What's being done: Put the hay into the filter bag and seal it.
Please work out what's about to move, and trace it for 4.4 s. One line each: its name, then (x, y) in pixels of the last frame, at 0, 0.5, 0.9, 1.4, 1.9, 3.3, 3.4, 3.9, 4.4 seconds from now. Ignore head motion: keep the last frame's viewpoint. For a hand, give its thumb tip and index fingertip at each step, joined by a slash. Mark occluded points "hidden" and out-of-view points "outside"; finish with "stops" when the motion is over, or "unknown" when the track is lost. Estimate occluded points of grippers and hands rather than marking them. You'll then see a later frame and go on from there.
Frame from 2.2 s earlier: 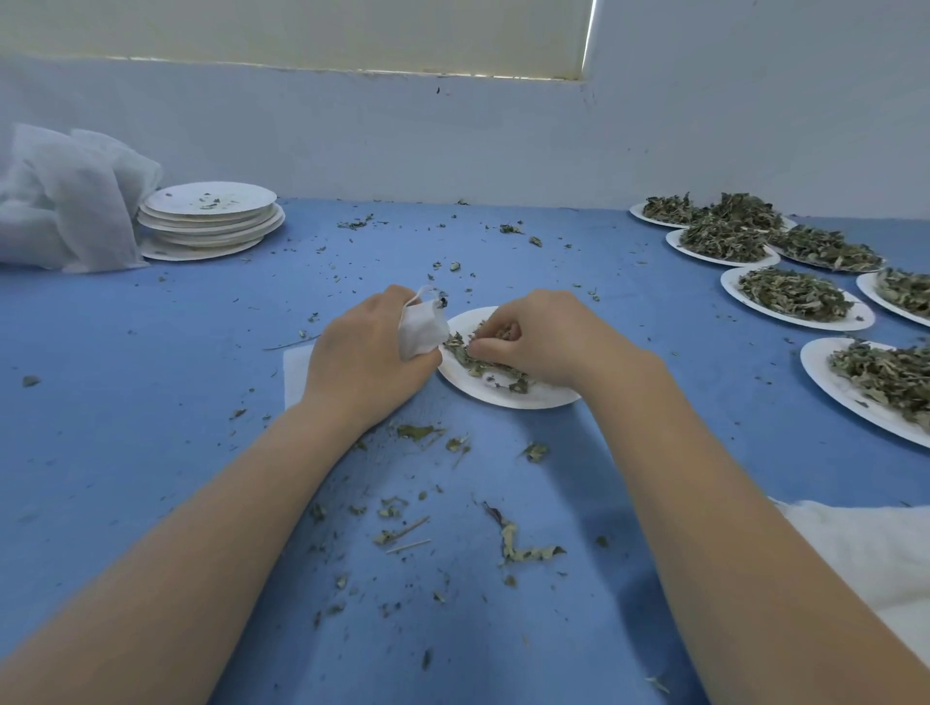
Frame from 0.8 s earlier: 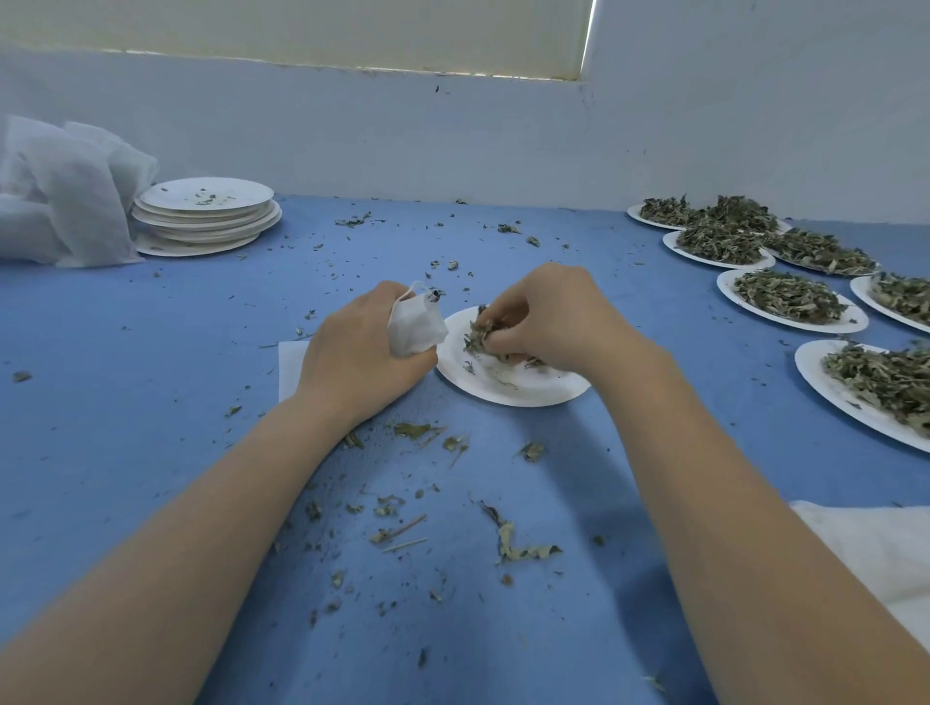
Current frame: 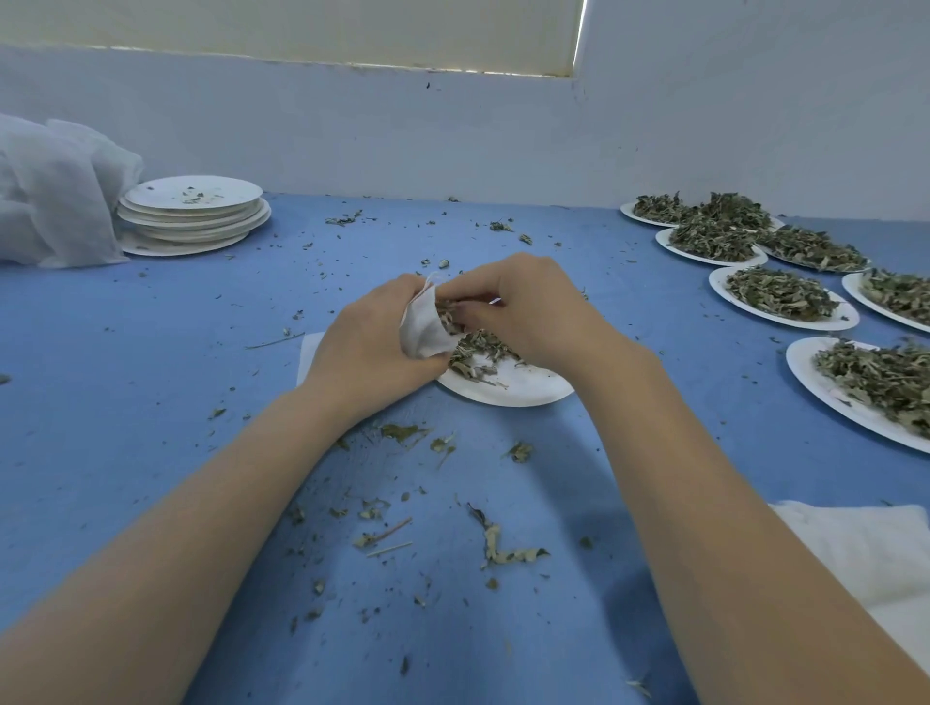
white filter bag: (410, 329) (408, 330) (422, 334) (414, 328) (407, 331) (442, 309) (443, 307) (433, 307) (433, 310)
small heap of dried hay: (472, 337) (473, 353) (480, 374) (480, 374) (499, 346) (487, 349) stops
left hand: (449, 344)/(428, 313) (455, 349)/(438, 303) (467, 356)/(450, 288) (433, 353)/(420, 295) (428, 352)/(411, 295) (474, 332)/(457, 264) (475, 334)/(464, 260) (454, 328)/(449, 271) (461, 332)/(454, 271)
right hand: (460, 310)/(426, 308) (476, 323)/(422, 314) (439, 338)/(427, 352) (535, 299)/(501, 289) (505, 346)/(513, 331) (481, 302)/(467, 256) (478, 307)/(470, 253) (467, 288)/(478, 235) (479, 306)/(466, 279)

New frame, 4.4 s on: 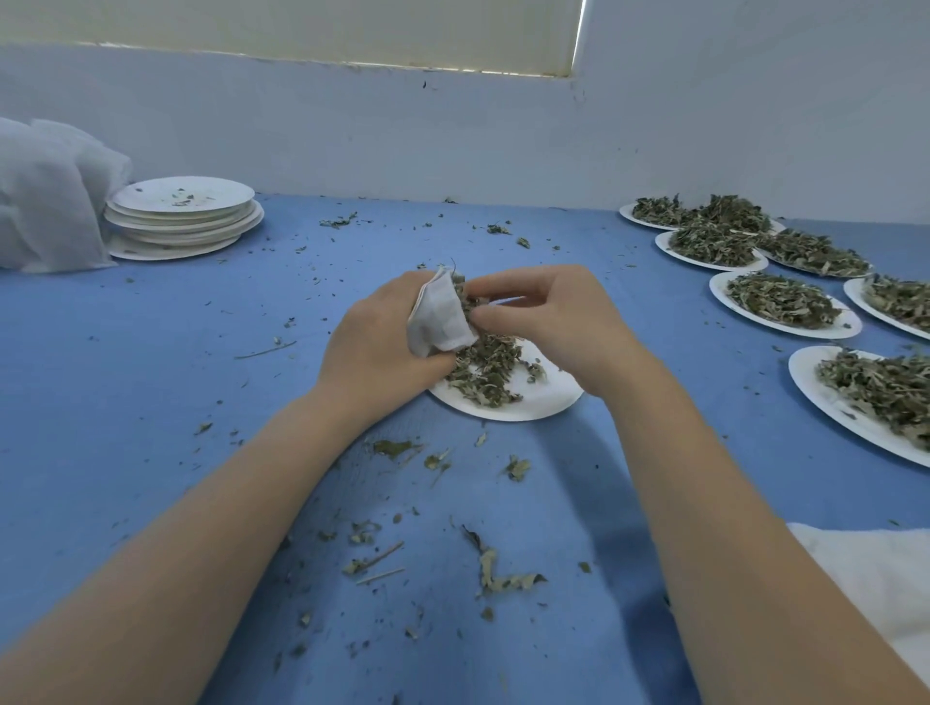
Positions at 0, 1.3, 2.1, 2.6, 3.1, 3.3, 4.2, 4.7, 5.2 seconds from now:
white filter bag: (427, 320) (412, 305) (407, 319) (410, 325) (422, 333) (425, 331) (435, 322) (416, 323) (414, 326)
small heap of dried hay: (484, 362) (481, 367) (474, 362) (468, 351) (484, 347) (488, 361) (480, 363) (469, 357) (470, 360)
left hand: (456, 343)/(449, 280) (444, 326)/(412, 268) (425, 338)/(409, 292) (426, 348)/(416, 295) (444, 360)/(436, 297) (460, 354)/(444, 299) (442, 351)/(438, 274) (402, 343)/(398, 288) (410, 343)/(404, 286)
right hand: (474, 318)/(462, 290) (477, 301)/(455, 299) (476, 399)/(439, 370) (483, 365)/(467, 364) (473, 325)/(445, 308) (460, 336)/(431, 312) (475, 322)/(436, 306) (483, 347)/(457, 342) (479, 361)/(472, 356)

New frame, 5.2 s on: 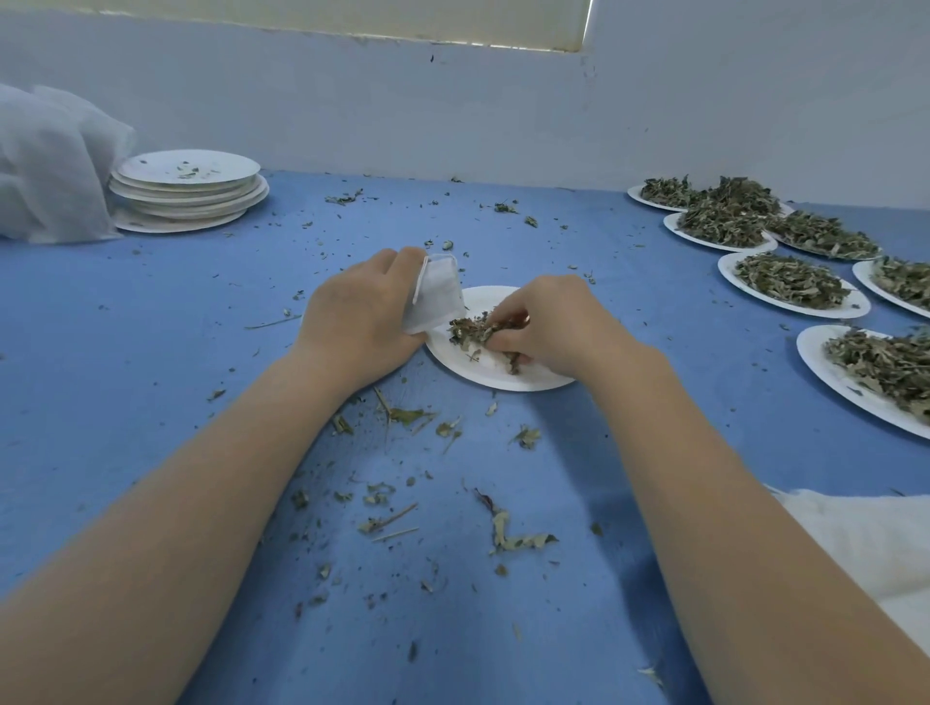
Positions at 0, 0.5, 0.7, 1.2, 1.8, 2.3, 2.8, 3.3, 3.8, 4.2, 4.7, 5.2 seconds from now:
white filter bag: (424, 298) (444, 303) (433, 296) (434, 309) (405, 275) (410, 280) (415, 285) (418, 288) (415, 295) (390, 274) (405, 282) (281, 226)
white paper plate: (504, 339) (504, 339) (504, 339) (504, 339) (504, 339) (504, 339) (504, 339) (504, 339) (504, 339) (504, 339) (505, 335) (421, 262)
small heap of dried hay: (480, 333) (480, 341) (485, 350) (485, 350) (485, 338) (515, 349) (503, 341) (519, 339) (450, 256) (423, 252) (440, 266) hidden
left hand: (420, 315)/(414, 258) (437, 325)/(439, 268) (458, 315)/(443, 252) (454, 310)/(446, 270) (437, 289)/(410, 234) (437, 297)/(412, 242) (437, 303)/(416, 247) (440, 303)/(416, 251) (438, 307)/(416, 252) (435, 297)/(390, 230) (434, 308)/(397, 263) (343, 263)/(278, 210)
right hand: (489, 334)/(482, 329) (479, 300)/(466, 312) (460, 307)/(426, 290) (435, 314)/(443, 338) (519, 309)/(476, 313) (574, 297)/(513, 299) (522, 309)/(479, 310) (494, 354)/(476, 353) (433, 270)/(410, 279) (421, 275)/(380, 250) (458, 373)/(534, 287) (372, 320)/(474, 208)

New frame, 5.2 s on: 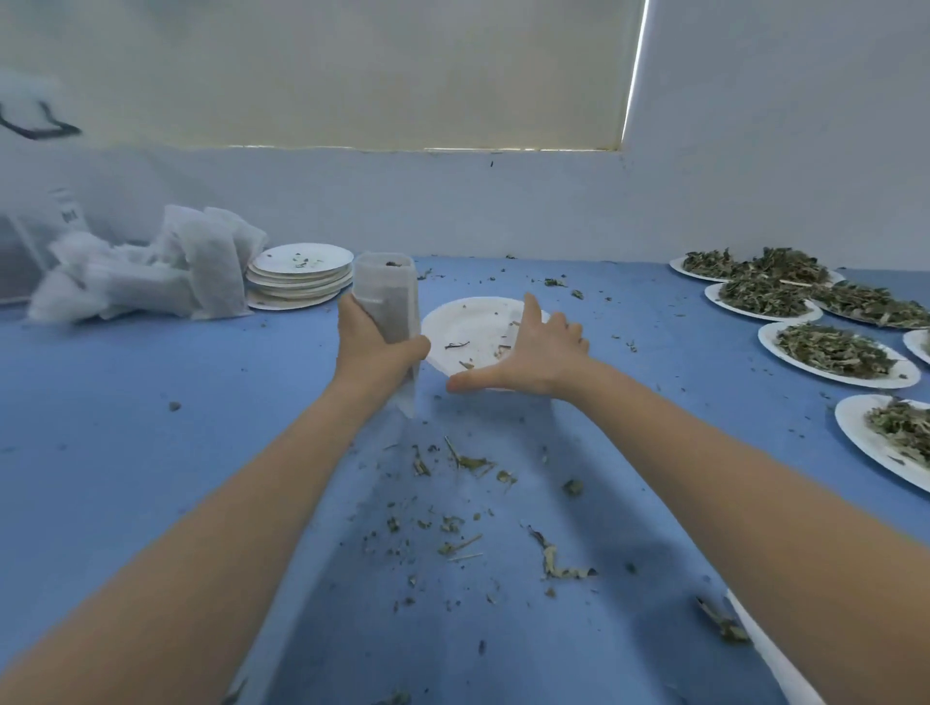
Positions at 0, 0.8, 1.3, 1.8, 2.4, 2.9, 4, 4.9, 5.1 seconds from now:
white filter bag: (389, 320) (222, 257) (225, 257) (227, 275) stops
white paper plate: (484, 340) (300, 245) (290, 254) (299, 257) stops
white paper plate: (908, 442) (908, 442) (908, 442) (908, 442) (908, 442) outside (501, 379) (505, 386) (505, 386)
heap of dried hay: (905, 427) (905, 427) (905, 427) (905, 427) (905, 427) (920, 422) (501, 359) (514, 378) (514, 378)
left hand: (423, 338)/(377, 300) (241, 259)/(206, 255) (253, 269)/(191, 261) (391, 290)/(386, 271) (845, 416)/(812, 395) (867, 438)/(815, 408) (469, 387)/(433, 351) outside outside/(886, 598)
right hand: (444, 383)/(524, 292) (264, 264)/(334, 231) (243, 266)/(308, 241) (383, 268)/(429, 248) (844, 394)/(928, 399) (878, 423)/outside (463, 377)/(563, 356) outside outside

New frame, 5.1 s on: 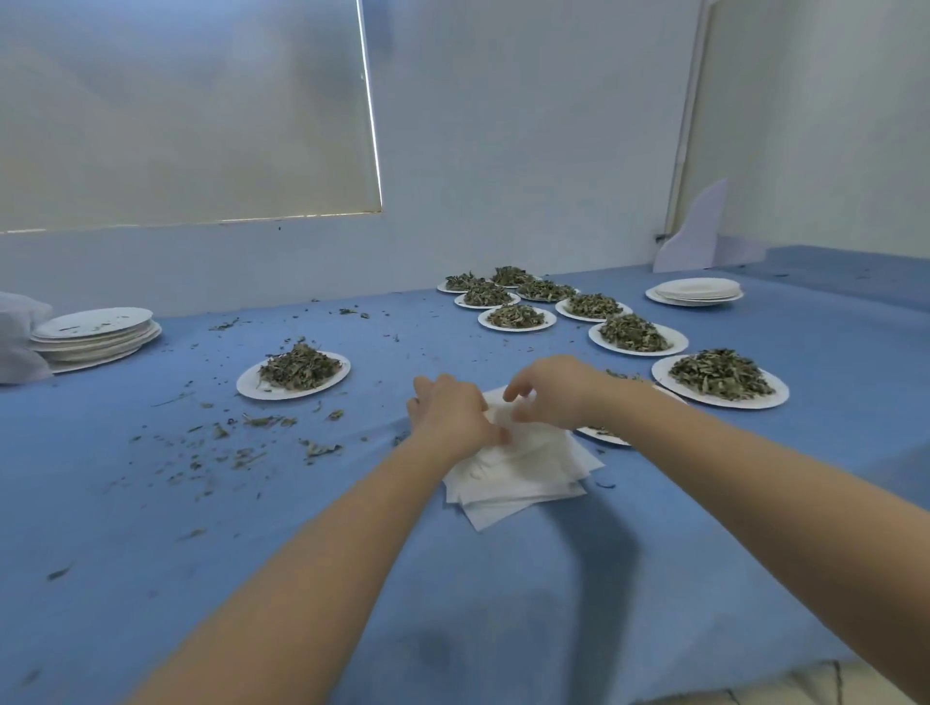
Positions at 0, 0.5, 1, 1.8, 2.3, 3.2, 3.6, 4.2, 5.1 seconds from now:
white filter bag: (511, 436) (425, 360) (300, 309) (252, 294) (252, 295) (224, 358) (240, 375) (248, 367) (262, 367)
left hand: (511, 423)/(486, 409) (406, 315)/(402, 323) (286, 257)/(288, 280) (237, 246)/(242, 252) (240, 261)/(257, 240) (226, 353)/(229, 313) (234, 375)/(244, 341) (250, 371)/(245, 335) (270, 367)/(262, 332)
right hand: (504, 410)/(501, 396) (433, 352)/(420, 311) (320, 266)/(310, 257) (246, 260)/(265, 271) (261, 268)/(243, 282) (286, 318)/(293, 322) (288, 358)/(306, 352) (269, 329)/(270, 323) (263, 354)/(250, 337)

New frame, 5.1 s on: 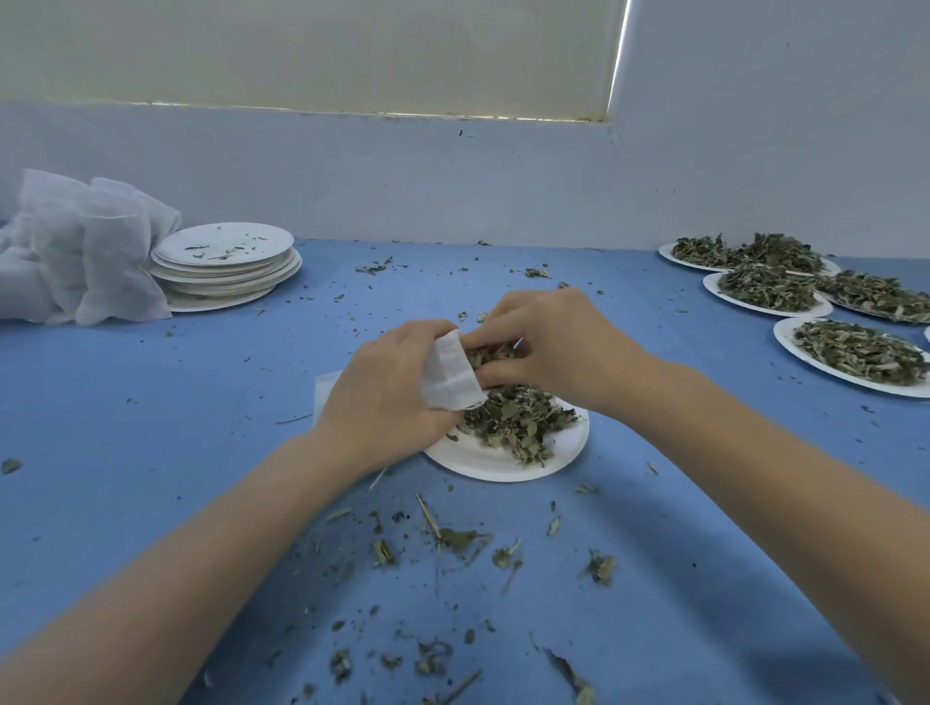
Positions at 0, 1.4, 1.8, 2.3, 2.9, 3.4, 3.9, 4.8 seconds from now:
heap of dried hay: (510, 410) (509, 418) (509, 418) (499, 408) (496, 392) (495, 411) stops
white filter bag: (439, 376) (437, 362) (448, 373) (422, 368) (425, 371) (437, 374) (423, 357) (439, 358)
left hand: (462, 395)/(455, 325) (459, 388)/(445, 312) (472, 396)/(465, 315) (432, 394)/(426, 325) (442, 404)/(437, 328) (460, 404)/(455, 339) (451, 385)/(441, 326) (429, 396)/(428, 324)
right hand: (460, 380)/(440, 339) (458, 367)/(424, 346) (460, 387)/(426, 376) (492, 440)/(490, 399) (491, 362)/(479, 351) (453, 367)/(452, 344) (481, 364)/(459, 335) (486, 350)/(467, 338)

